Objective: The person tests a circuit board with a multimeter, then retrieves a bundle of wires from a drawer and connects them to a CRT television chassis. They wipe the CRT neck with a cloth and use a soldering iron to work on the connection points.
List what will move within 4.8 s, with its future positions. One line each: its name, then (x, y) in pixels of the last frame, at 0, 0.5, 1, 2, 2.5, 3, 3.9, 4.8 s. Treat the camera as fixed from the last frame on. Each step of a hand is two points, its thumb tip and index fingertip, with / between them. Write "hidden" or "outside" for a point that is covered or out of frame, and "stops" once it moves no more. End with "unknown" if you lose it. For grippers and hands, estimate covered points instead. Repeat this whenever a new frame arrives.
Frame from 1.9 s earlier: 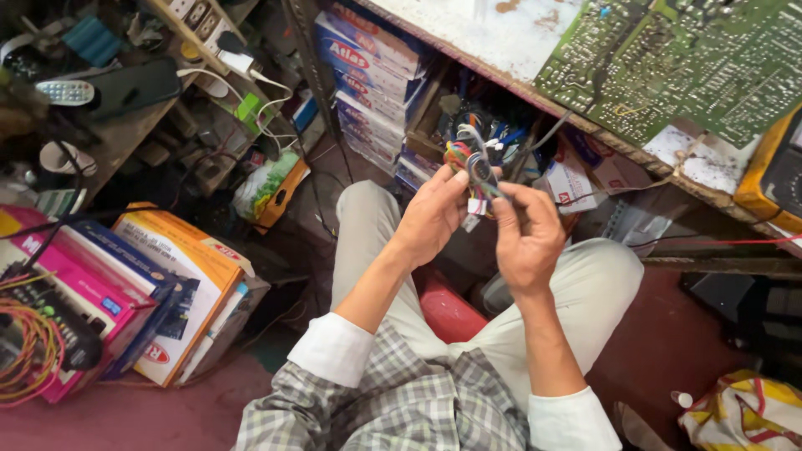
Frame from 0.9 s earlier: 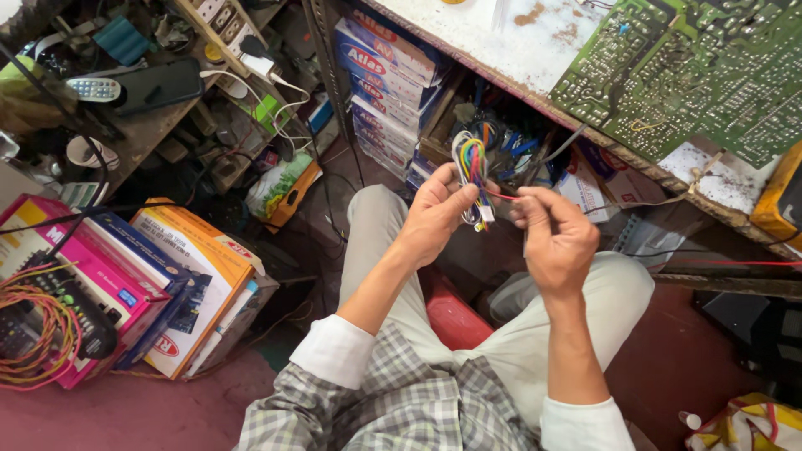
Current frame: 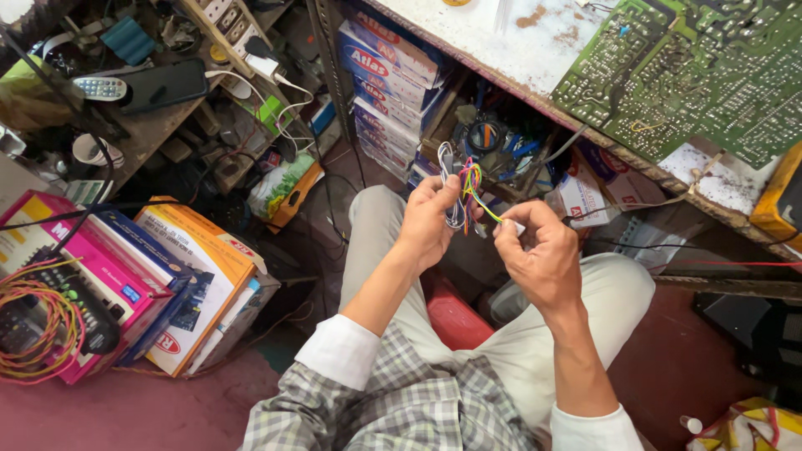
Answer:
bundle of grey, white and coloured wires: (456, 190) (464, 185) (422, 173) (438, 131) (419, 130) (456, 189) (428, 200) (423, 178)
multicoloured wire harness with white connectors: (479, 200) (480, 210) (454, 210) (504, 149) (483, 162) (513, 184) (482, 200) (456, 223)
left hand: (454, 178)/(463, 182) (490, 192)/(482, 186) (443, 147)/(437, 159) (455, 127)/(459, 127) (429, 105)/(436, 117) (468, 220)/(475, 199) (448, 238)/(452, 200) (448, 193)/(437, 166)
right hand: (506, 223)/(504, 223) (492, 228)/(491, 225) (480, 228)/(484, 231) (565, 162)/(562, 167) (546, 192)/(549, 200) (604, 133)/(602, 148) (523, 194)/(556, 173) (476, 211)/(473, 210)

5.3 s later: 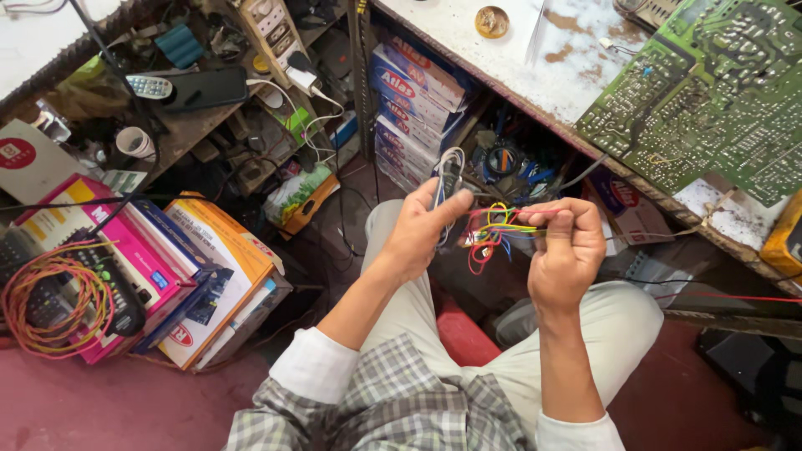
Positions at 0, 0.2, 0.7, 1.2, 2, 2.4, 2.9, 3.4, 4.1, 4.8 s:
bundle of grey, white and coloured wires: (447, 185) (458, 196) (431, 188) (419, 198) hidden hidden hidden hidden hidden hidden
multicoloured wire harness with white connectors: (501, 229) (488, 234) (492, 222) (567, 248) (640, 345) (623, 318) hidden hidden (693, 282) (717, 279)
wooden drawer full of wires and tools: (516, 165) (516, 165) (516, 165) (516, 165) (516, 165) (507, 173) (500, 145) (508, 150) stops
left hand: (466, 198)/(469, 191) (484, 231)/(479, 200) (456, 198)/(447, 193) (440, 210)/(427, 201) (517, 133)/(511, 139) (468, 219)/(468, 220) (496, 154)/(500, 158) (484, 264)/(491, 261) (579, 191)/(584, 190) (543, 214)/(568, 215)
right hand: (563, 205)/(551, 211) (535, 214)/(521, 223) (543, 213)/(532, 216) (699, 252)/(688, 261) (707, 351)/(698, 352) (665, 314)/(657, 314) (564, 228)/(560, 231) unknown

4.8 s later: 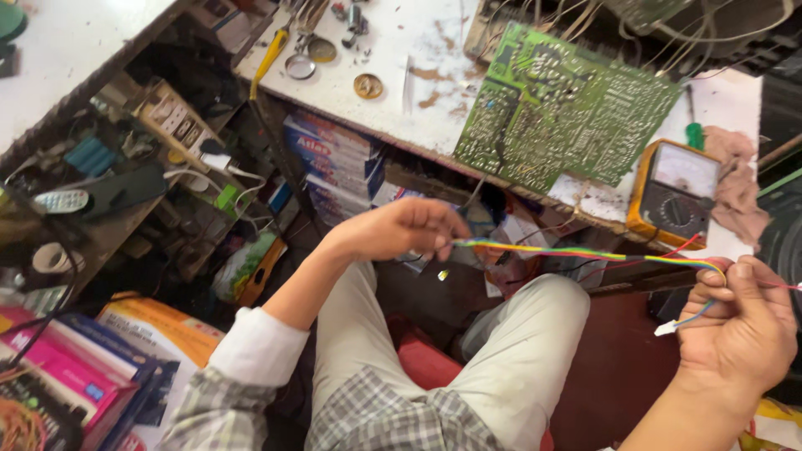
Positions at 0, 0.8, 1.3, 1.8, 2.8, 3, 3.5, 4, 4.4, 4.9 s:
multicoloured wire harness with white connectors: (601, 256) (488, 330) (541, 318) (619, 241) (602, 230) (585, 239) (624, 244) (604, 162) (617, 204) (585, 175)
TV circuit board with green underside: (564, 113) (564, 113) (564, 113) (564, 113) (570, 127) (568, 124) (538, 184) (532, 176) (549, 186) (519, 178)
black power cord: (476, 194) (476, 194) (476, 194) (476, 194) (476, 194) (476, 194) (466, 195) (456, 195) (449, 195) (437, 109)
left hand: (443, 241)/(466, 235) (402, 318)/(410, 316) (432, 363)/(436, 362) (460, 127)/(455, 142) (485, 45)/(450, 82) (483, 89)/(455, 107) (469, 193)/(442, 169) (465, 218)/(440, 179) (451, 212)/(445, 226) (451, 87)/(456, 101)
right hand: (738, 269)/(743, 273) (544, 252)/(543, 244) (636, 241)/(605, 217) (678, 179)/(679, 165) (654, 173)/(670, 183) (642, 189)/(660, 198) (635, 240)/(637, 218) (548, 159)/(569, 161) (612, 161)/(610, 187) (539, 168)/(549, 183)

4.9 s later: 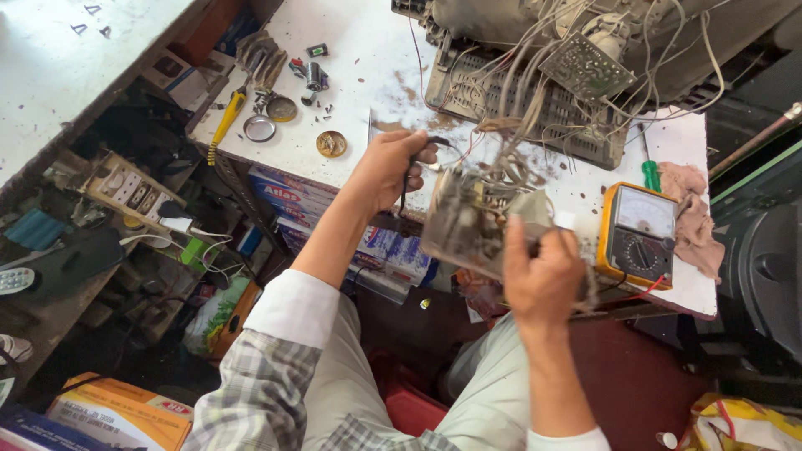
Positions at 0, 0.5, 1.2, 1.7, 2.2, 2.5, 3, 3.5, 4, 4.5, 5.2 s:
multicoloured wire harness with white connectors: (564, 225) (537, 209) (547, 337) (508, 352) (548, 260) (567, 294) (555, 350) (541, 298) (501, 289) (485, 295) (534, 298)
TV circuit board with green underside: (499, 228) (503, 205) (497, 214) (490, 221) (471, 247) (459, 246) (466, 243) stops
black power cord: (411, 163) (436, 151) (390, 194) stops
left hand: (424, 134)/(429, 147) (471, 232)/(444, 161) (500, 245)/(470, 215) (464, 188)/(454, 176) (446, 217)/(441, 205) (424, 238)/(428, 229) (422, 273)/(437, 263) (447, 269)/(445, 251) (470, 275)/(473, 240) (477, 281)/(483, 272) (439, 252)/(438, 214)
right hand: (518, 220)/(529, 231) (488, 208)/(514, 199) (580, 298)/(575, 284) (520, 399)/(500, 392) (515, 266)/(530, 247) (535, 303)/(540, 285) (565, 325)/(566, 293) (529, 295)/(523, 284) (503, 290)/(487, 280) (500, 303)/(493, 286) (542, 284)/(545, 270)

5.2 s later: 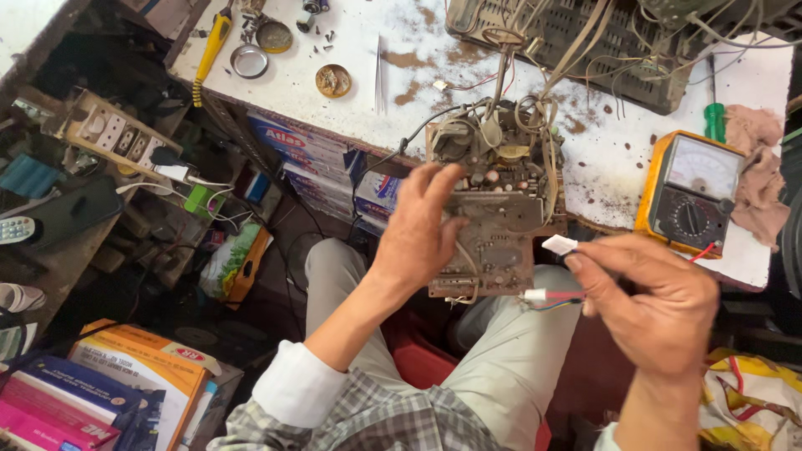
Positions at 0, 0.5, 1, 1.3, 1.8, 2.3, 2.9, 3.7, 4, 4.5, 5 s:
multicoloured wire harness with white connectors: (566, 278) (531, 206) (497, 201) (494, 203) (496, 204) (494, 203) (494, 204) (496, 210) (485, 201) stops
TV circuit board with green underside: (493, 207) (492, 199) (479, 195) stops
left hand: (456, 216)/(459, 171) (451, 246)/(465, 224) (454, 239)/(463, 220) (450, 237)/(463, 221) (453, 236)/(463, 220) (450, 235)/(460, 206) stops
right hand: (579, 263)/(585, 246) (535, 204)/(535, 193) (497, 204)/(504, 199) (495, 207)/(505, 202) (496, 208)/(504, 200) (492, 201)/(498, 204) (532, 227)/(501, 212) (521, 207)/(507, 195) (498, 207)/(496, 199) (493, 205)/(492, 196) (488, 205)/(489, 198)

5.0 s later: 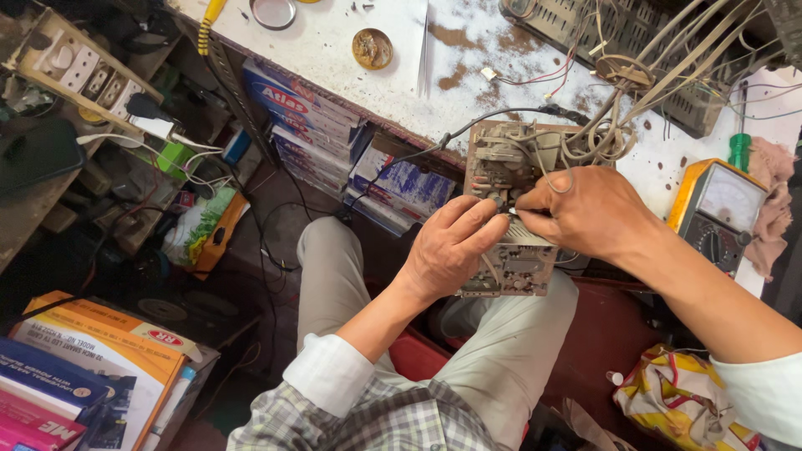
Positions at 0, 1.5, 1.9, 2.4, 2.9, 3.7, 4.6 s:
multicoloured wire harness with white connectors: (516, 210) (514, 210) (516, 208) hidden hidden (591, 190) (793, 198)
TV circuit board with green underside: (523, 208) (520, 208) (523, 208) (535, 217) (546, 238) (544, 222) (600, 202)
left hand: (484, 241)/(505, 217) (484, 239)/(505, 218) (487, 238)/(507, 218) (486, 255)/(511, 229) (494, 245)/(524, 224) (506, 213)/(516, 174) (581, 222)/(570, 201)
right hand: (525, 216)/(523, 208) (525, 218)/(524, 209) (526, 217)/(526, 208) (523, 231)/(527, 218) (522, 218)/(523, 199) (627, 248)/(638, 225) outside

